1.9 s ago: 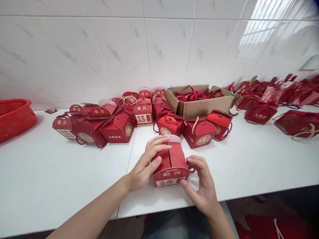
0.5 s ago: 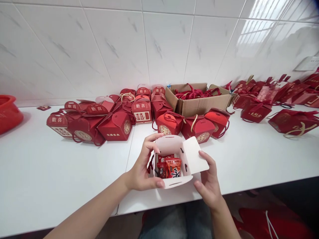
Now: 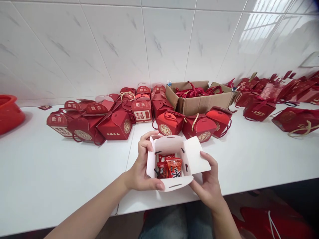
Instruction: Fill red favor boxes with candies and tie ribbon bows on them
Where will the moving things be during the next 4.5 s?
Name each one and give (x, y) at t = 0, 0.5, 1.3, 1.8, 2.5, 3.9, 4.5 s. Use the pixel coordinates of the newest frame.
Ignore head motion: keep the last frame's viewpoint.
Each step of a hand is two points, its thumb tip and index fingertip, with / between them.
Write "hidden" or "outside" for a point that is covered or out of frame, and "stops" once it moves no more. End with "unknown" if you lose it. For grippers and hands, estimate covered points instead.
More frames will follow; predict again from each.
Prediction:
red favor box with gold lettering: (171, 164) (172, 162) (167, 168) (166, 166) (173, 165) (174, 163) (176, 164)
left hand: (163, 191)/(155, 151) (155, 185)/(165, 147) (159, 166)/(163, 143) (158, 155)/(164, 139) (165, 161)/(172, 152) (169, 163)/(165, 142) (167, 171)/(173, 155)
right hand: (187, 177)/(199, 154) (187, 177)/(202, 149) (184, 189)/(181, 164) (182, 185)/(177, 165) (185, 178)/(182, 161) (196, 170)/(188, 163) (191, 172)/(186, 162)

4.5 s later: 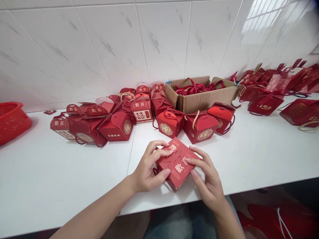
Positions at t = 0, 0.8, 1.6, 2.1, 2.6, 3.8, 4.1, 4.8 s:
red favor box with gold lettering: (176, 164) (173, 163) (170, 160) (179, 165) (177, 162) (173, 162) (167, 156) (163, 159)
red satin ribbon: hidden hidden hidden (189, 86) (258, 57) (230, 152) (230, 153) (227, 161)
left hand: (168, 172)/(173, 155) (173, 187)/(173, 152) (169, 187)/(169, 159) (178, 190)/(177, 167) (171, 180)/(176, 162) (164, 157)/(161, 138) (158, 149)/(154, 133) (161, 160)/(155, 135)
right hand: (193, 172)/(186, 162) (187, 171)/(184, 159) (201, 79)/(196, 77) (187, 90)/(189, 89) (281, 72)/(275, 67) (252, 138)/(252, 140) (246, 145)/(251, 144) (222, 141)/(219, 143)

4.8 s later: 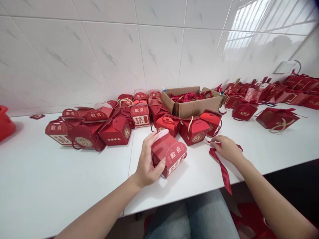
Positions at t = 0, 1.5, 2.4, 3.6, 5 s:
red favor box with gold lettering: (169, 155) (169, 162) (170, 161) (170, 163) (167, 163)
red satin ribbon: (218, 159) (188, 154) (188, 155) (199, 166) (185, 166)
left hand: (164, 158)/(160, 136) (164, 160)/(169, 147) (172, 154)/(177, 152) (160, 122)/(160, 120) (157, 140)/(158, 137)
right hand: (213, 142)/(211, 144) (189, 155)/(183, 156) (183, 153)/(179, 151) (181, 122)/(181, 126) (176, 142)/(173, 146)

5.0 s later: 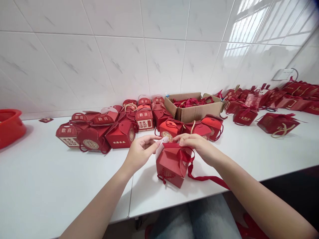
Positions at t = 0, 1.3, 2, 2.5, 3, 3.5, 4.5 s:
red satin ribbon: (190, 166) (192, 166) (180, 146) (175, 145) (169, 144) (190, 157) (190, 157)
yellow wrapped candy: hidden (226, 148) (226, 148) (226, 148) (226, 148) (227, 154) (183, 142)
left hand: (163, 142)/(163, 140) (165, 141)/(161, 148) (142, 104)/(144, 114) (127, 92)/(124, 103) (89, 79)/(98, 94) (171, 167)/(173, 164) (175, 178)/(172, 158)
right hand: (180, 144)/(177, 148) (170, 143)/(169, 147) (200, 187)/(201, 202) (217, 157)/(209, 156) (230, 147)/(224, 148) (222, 157)/(221, 151) (186, 148)/(186, 144)

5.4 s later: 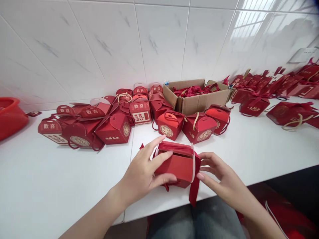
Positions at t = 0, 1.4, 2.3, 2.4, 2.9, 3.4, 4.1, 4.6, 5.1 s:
red satin ribbon: (182, 150) (204, 151) (178, 149) (179, 149) (176, 155) (187, 153) (186, 162) (185, 167) (191, 130)
left hand: (174, 178)/(172, 154) (161, 157)/(155, 141) (109, 135)/(114, 139) (103, 132)/(104, 132) (111, 95)/(113, 93) (191, 81)/(189, 78) unknown
right hand: (200, 172)/(197, 161) (254, 162)/(246, 156) (258, 153)/(255, 146) (255, 151)/(254, 142) (242, 116)/(274, 76) (231, 89)/(233, 83) (239, 64)/(238, 70) (253, 53)/(251, 65) unknown

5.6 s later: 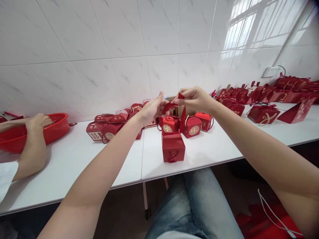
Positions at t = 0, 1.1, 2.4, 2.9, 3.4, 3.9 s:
red favor box with gold lettering: (173, 147) (173, 147) (181, 144) (183, 142) (188, 142) (188, 142)
red satin ribbon: (175, 110) (173, 137) (181, 136) (182, 134) (185, 135) (187, 134)
left hand: (166, 91)/(172, 106) (124, 141)/(124, 141) (179, 136)/(178, 130) (176, 131)/(171, 139) (173, 131)/(169, 138) (176, 130)/(179, 133)
right hand: (173, 103)/(177, 106) (211, 135)/(212, 136) (180, 142)/(179, 132) (186, 134)/(194, 139) (193, 134)/(201, 142) (199, 130)/(197, 131)

